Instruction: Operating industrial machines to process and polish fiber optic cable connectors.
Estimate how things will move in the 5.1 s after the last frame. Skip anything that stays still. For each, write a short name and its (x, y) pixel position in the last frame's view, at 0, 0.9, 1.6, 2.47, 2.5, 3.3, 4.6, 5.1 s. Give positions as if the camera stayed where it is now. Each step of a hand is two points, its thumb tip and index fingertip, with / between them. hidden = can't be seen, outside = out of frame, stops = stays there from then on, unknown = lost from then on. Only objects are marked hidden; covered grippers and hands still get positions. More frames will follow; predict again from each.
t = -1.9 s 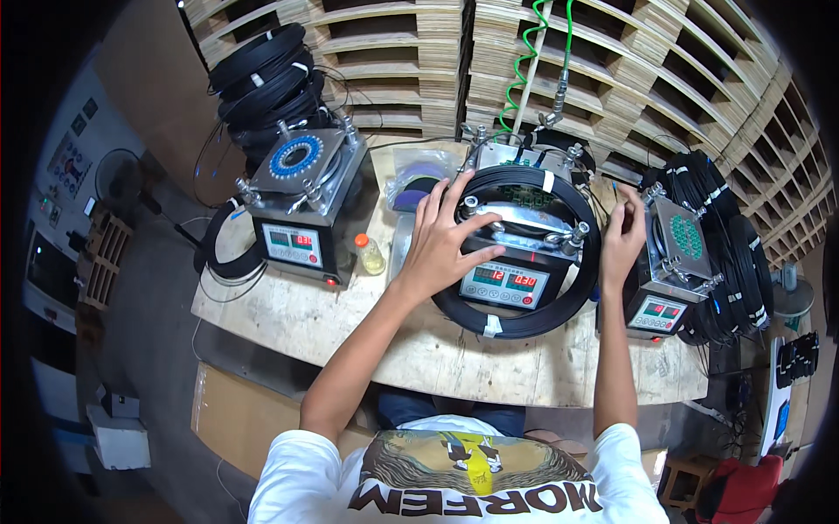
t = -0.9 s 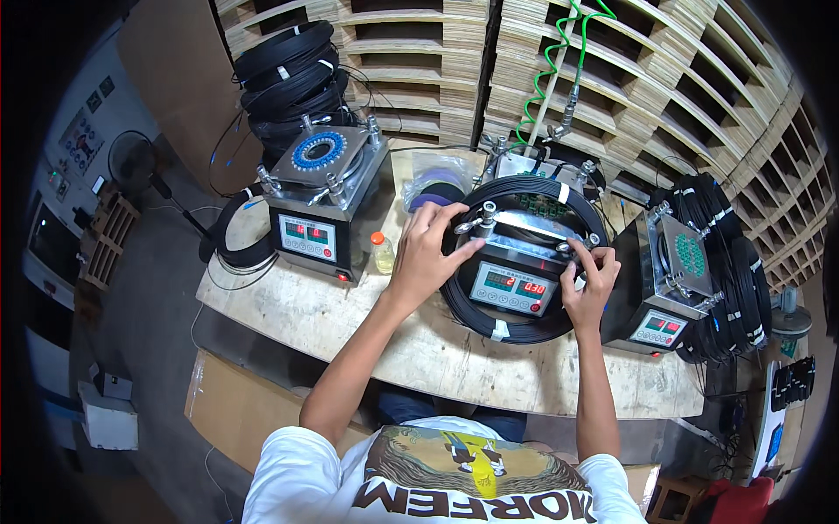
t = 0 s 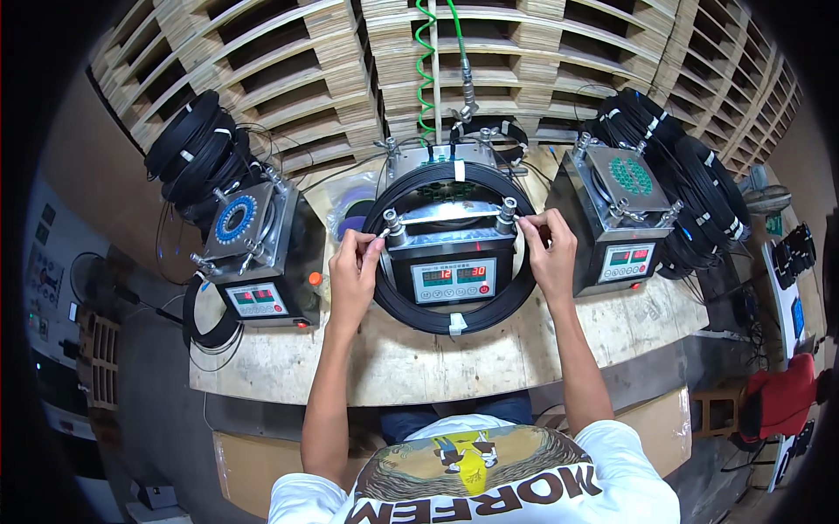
left hand: (380, 241)/(373, 246) (380, 242)/(373, 247) (380, 235)/(376, 238) (362, 261)/(349, 241) (361, 268)/(349, 246) (370, 217)/(365, 198) (381, 137)/(383, 146) (352, 144)/(362, 151)
right hand: (522, 224)/(530, 226) (526, 224)/(533, 230) (482, 293)/(482, 288) (529, 282)/(533, 265) (540, 280)/(542, 260) (526, 204)/(535, 185) (489, 127)/(495, 138) (506, 121)/(499, 119)

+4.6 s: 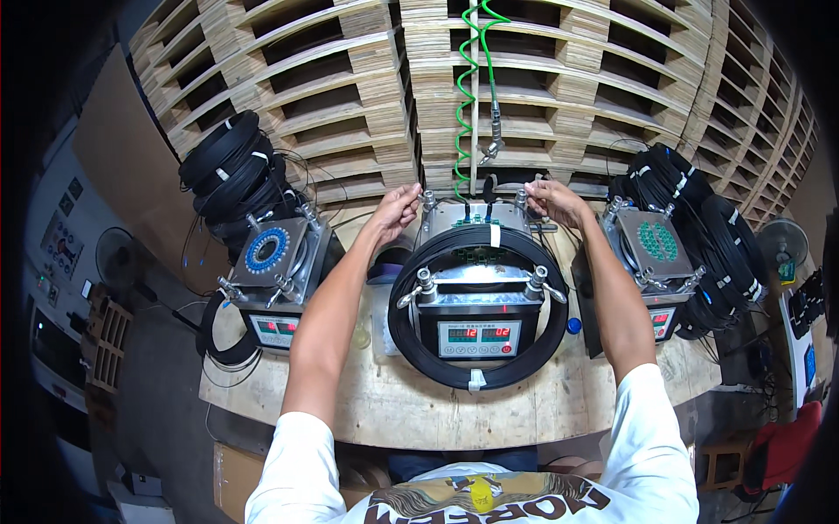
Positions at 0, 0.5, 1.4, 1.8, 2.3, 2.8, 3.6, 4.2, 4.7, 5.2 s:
left hand: (419, 185)/(420, 193) (391, 191)/(399, 196) (415, 186)/(413, 192) (425, 188)/(417, 193) (429, 191)/(419, 192) (427, 191)/(417, 191) (420, 192)/(409, 191) (416, 189)/(412, 191) stops
right hand: (526, 183)/(531, 195) (543, 179)/(536, 176) (551, 189)/(531, 191) (539, 191)/(530, 189) (531, 187)/(532, 187) (533, 189)/(528, 190) (538, 188)/(528, 188) (547, 188)/(536, 190) (540, 190)/(530, 194) (549, 189)/(530, 194)

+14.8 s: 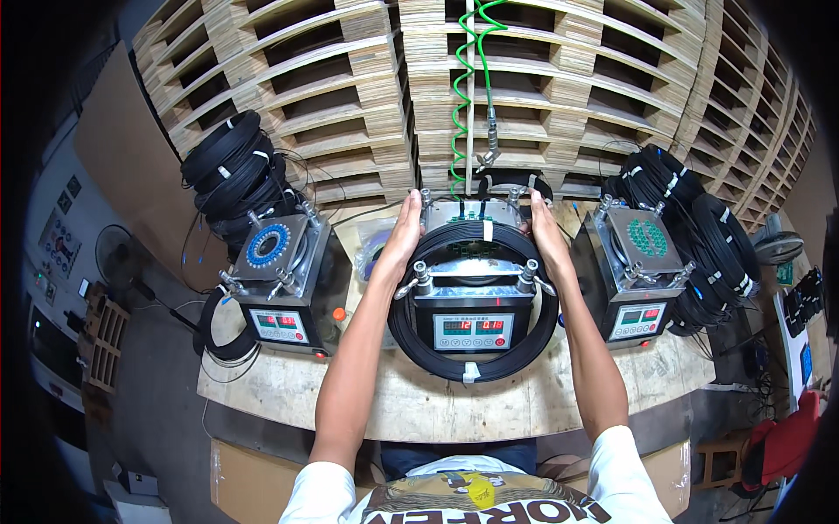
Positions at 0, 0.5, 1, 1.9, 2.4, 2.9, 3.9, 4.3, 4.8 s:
left hand: (417, 190)/(413, 196) (410, 190)/(408, 196) (401, 190)/(395, 197) (401, 190)/(396, 193) (392, 193)/(389, 196) (399, 193)/(402, 196) (400, 192)/(402, 199) (407, 191)/(415, 202) (409, 190)/(413, 199)
right hand: (537, 193)/(529, 193) (545, 190)/(536, 191) (547, 191)/(540, 189) (553, 191)/(546, 186) (558, 191)/(551, 186) (549, 191)/(542, 187) (542, 190)/(527, 192) stops

